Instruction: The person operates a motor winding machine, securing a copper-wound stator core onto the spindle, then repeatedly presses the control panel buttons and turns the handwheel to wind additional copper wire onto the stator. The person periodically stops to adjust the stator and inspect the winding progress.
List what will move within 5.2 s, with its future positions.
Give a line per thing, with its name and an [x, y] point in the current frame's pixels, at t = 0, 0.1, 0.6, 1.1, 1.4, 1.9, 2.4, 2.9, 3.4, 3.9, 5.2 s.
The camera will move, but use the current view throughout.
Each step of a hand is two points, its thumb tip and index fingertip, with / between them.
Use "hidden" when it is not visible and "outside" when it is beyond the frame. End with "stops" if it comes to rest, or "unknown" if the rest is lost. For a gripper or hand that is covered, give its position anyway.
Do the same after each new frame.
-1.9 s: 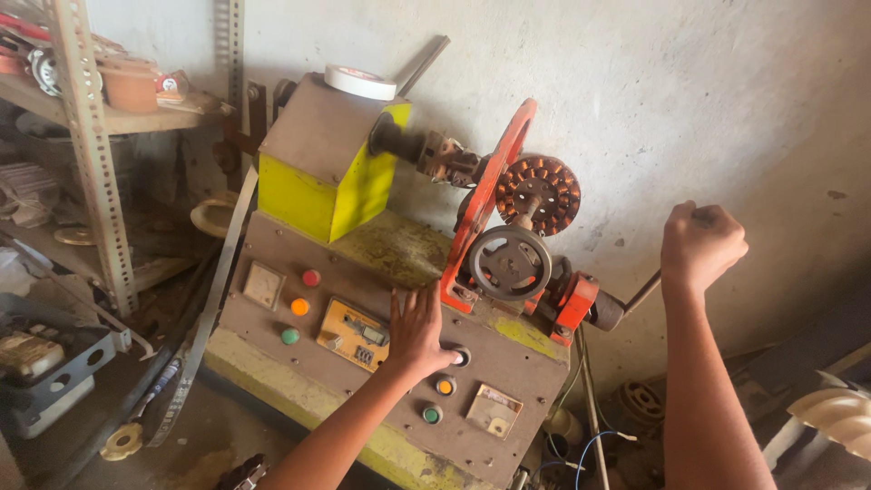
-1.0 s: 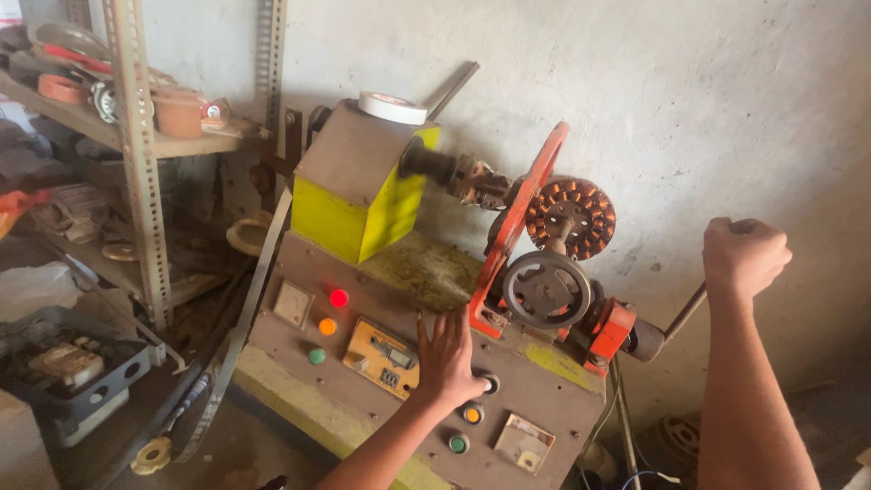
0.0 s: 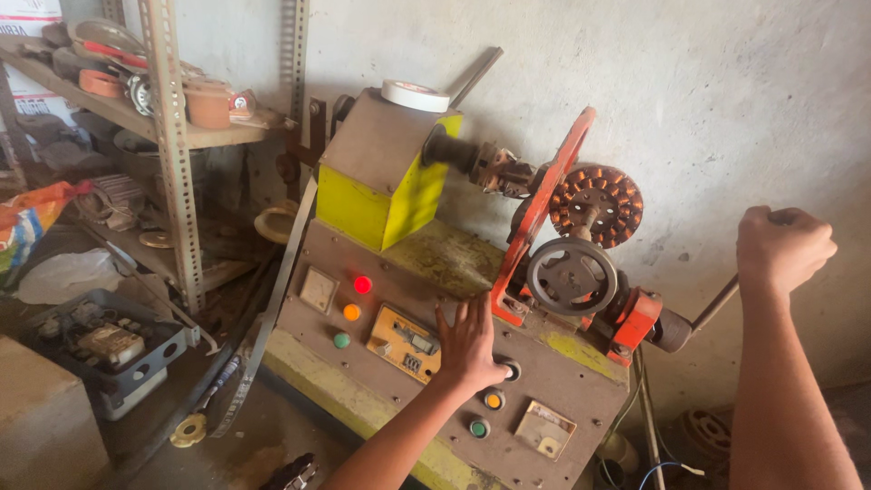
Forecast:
metal lever with yellow-green knob: [721, 299] [722, 300] [721, 301] [718, 301] [713, 302] [700, 297] [685, 293] [674, 291] [673, 290] [679, 294] [684, 297]
left hand: [508, 372]/[483, 286] [509, 372]/[485, 286] [507, 371]/[483, 287] [499, 372]/[475, 286] [497, 373]/[472, 286] [482, 371]/[456, 283] [473, 362]/[449, 277] [463, 363]/[438, 276] [462, 363]/[437, 279] [455, 374]/[445, 282] [382, 351]/[373, 354]
right hand: [768, 220]/[768, 218] [769, 222]/[772, 218] [769, 227]/[765, 223] [765, 228]/[757, 228] [762, 226]/[751, 234] [749, 227]/[740, 225] [734, 221]/[727, 221] [720, 218]/[718, 218] [718, 217]/[714, 219] [729, 225]/[723, 223] [699, 221]/[723, 219]

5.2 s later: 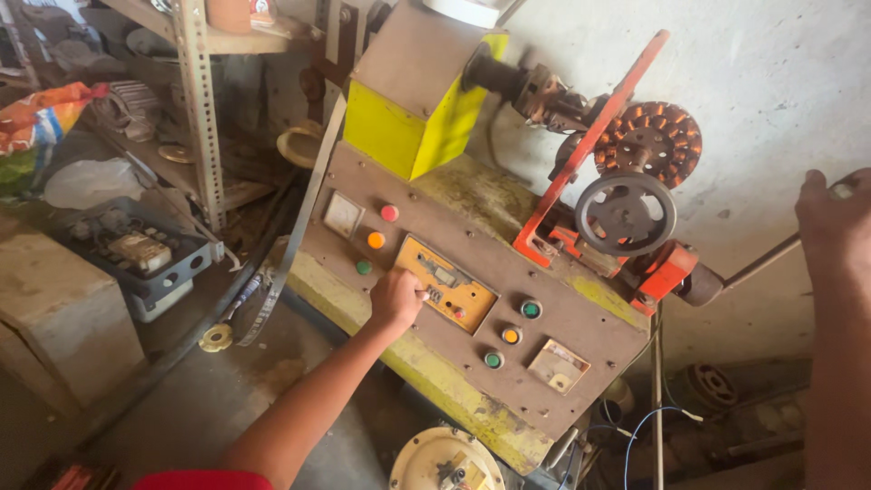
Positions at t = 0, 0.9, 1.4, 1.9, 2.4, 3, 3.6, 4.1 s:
left hand: [431, 288]/[422, 290] [433, 283]/[422, 293] [441, 285]/[434, 284] [441, 282]/[436, 292] [448, 294]/[439, 306] [454, 298]/[441, 306] [484, 314]/[457, 328] [542, 312]/[513, 321]
right hand: [810, 174]/[837, 174] [803, 176]/[835, 183] [813, 184]/[842, 186] [822, 192]/[846, 188] [825, 194]/[845, 190] [836, 201]/[854, 191] [838, 202]/[860, 186] [836, 193]/[859, 183]

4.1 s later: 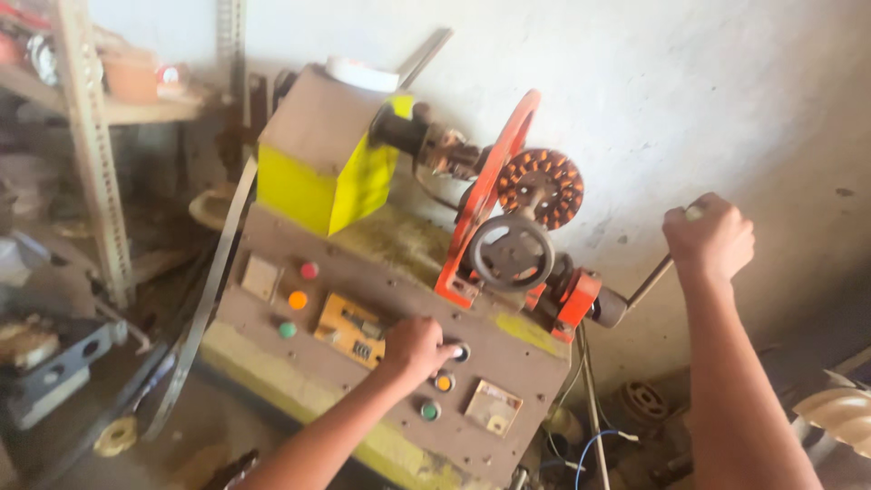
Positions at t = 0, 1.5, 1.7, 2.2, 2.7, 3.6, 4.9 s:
metal lever with yellow-green knob: [655, 276] [668, 291] [671, 287] [671, 297] [677, 299] [684, 301] [685, 297]
left hand: [460, 349]/[433, 362] [453, 383]/[431, 379] [454, 386]/[435, 378] [459, 397]/[439, 389] [461, 403]/[441, 396] [468, 402]/[448, 397] [469, 390]/[450, 383]
right hand: [679, 214]/[694, 204] [696, 214]/[707, 206] [697, 217]/[707, 206] [685, 215]/[707, 211] [699, 219]/[712, 214] [715, 222]/[726, 218] [723, 215]/[738, 211]

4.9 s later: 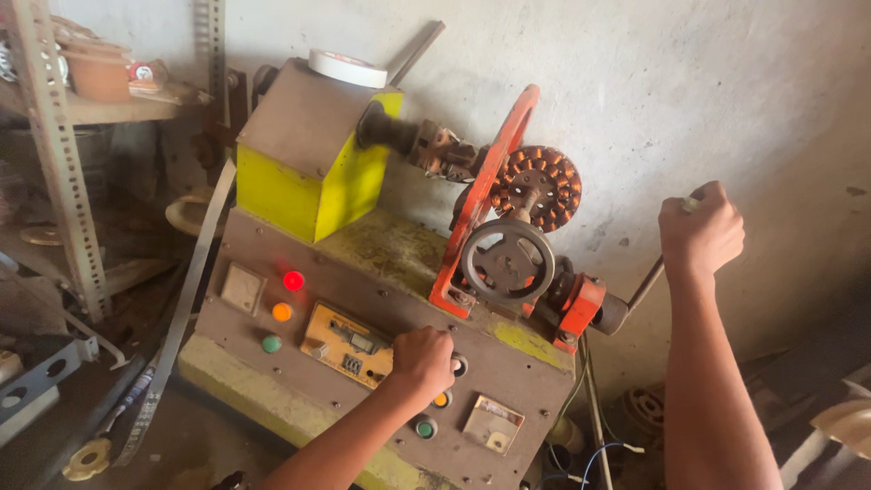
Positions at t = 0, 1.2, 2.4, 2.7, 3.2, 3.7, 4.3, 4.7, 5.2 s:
metal lever with yellow-green knob: [649, 279] [652, 365] hidden hidden hidden [684, 391] [658, 284] [632, 296] [634, 291]
copper-wound stator core: [536, 188] [536, 188] [561, 197] [564, 194] [563, 200] [549, 198] stops
grey metal handwheel: [508, 261] [508, 261] [556, 274] [562, 278] [560, 283] [567, 281] [513, 279] stops
left hand: [456, 365]/[439, 360] [495, 225]/[470, 236] [607, 292]/[576, 272] [611, 290]/[583, 274] [612, 293]/[584, 276] [636, 292]/[598, 276] [457, 376]/[417, 291] [456, 383]/[419, 298] [460, 378]/[429, 305]
right hand: [681, 205]/[694, 202] [661, 386]/[662, 383] [549, 157]/[572, 162] [573, 154]/[590, 176] [572, 168]/[586, 186] [698, 370]/[710, 355] [669, 215]/[688, 192] [630, 252]/[655, 208] [629, 253]/[652, 211]

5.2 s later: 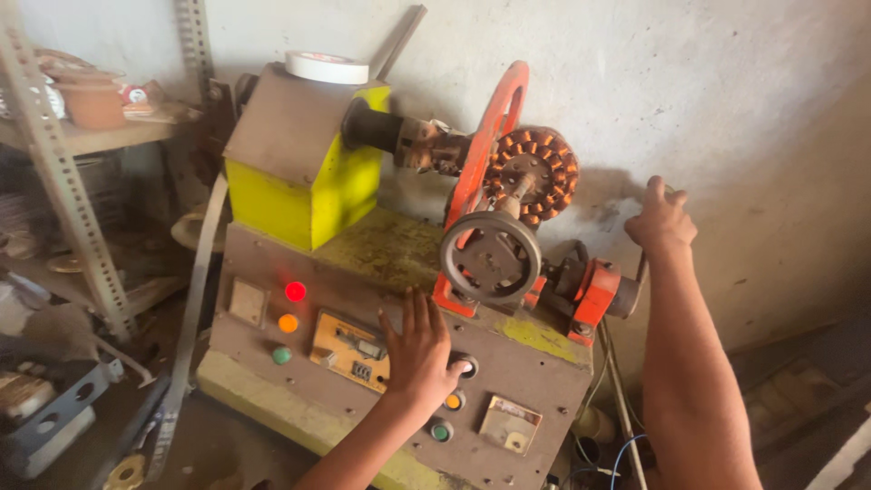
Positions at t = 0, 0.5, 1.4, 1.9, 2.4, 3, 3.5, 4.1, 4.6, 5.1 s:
right hand: [635, 226]/[656, 181] [641, 222]/[665, 180] [644, 231]/[666, 186] [636, 224]/[664, 188] [648, 214]/[666, 192] [655, 210]/[676, 185] [654, 209]/[676, 186] [658, 223]/[672, 187] stops

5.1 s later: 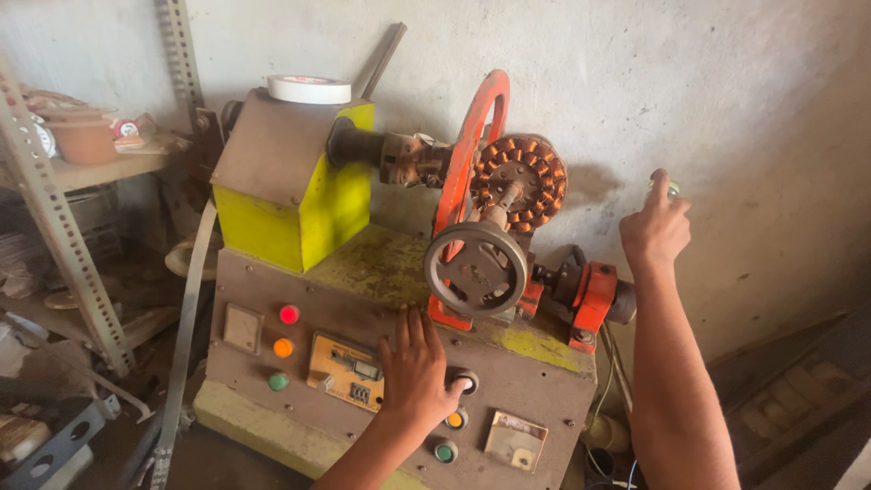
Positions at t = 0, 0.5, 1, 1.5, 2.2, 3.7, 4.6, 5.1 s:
metal lever with yellow-green knob: [648, 256] [644, 254] [659, 272] [689, 319] stops
copper-wound stator core: [519, 182] [519, 182] [519, 182] [519, 182] [521, 199] [565, 199] [620, 149] [570, 207]
left hand: [462, 383]/[420, 314] [460, 391]/[422, 314] [449, 427]/[424, 317] [434, 425]/[423, 310] [447, 423]/[421, 315] [442, 351]/[431, 313] [569, 98]/[591, 86] [508, 181]/[517, 145]
right hand: [645, 214]/[656, 177] [646, 183]/[676, 188] [696, 160]/[715, 160] [678, 180]/[681, 149] [519, 169]/[543, 173] [575, 174]/[589, 185] [614, 179]/[648, 136] [572, 216]/[580, 191]

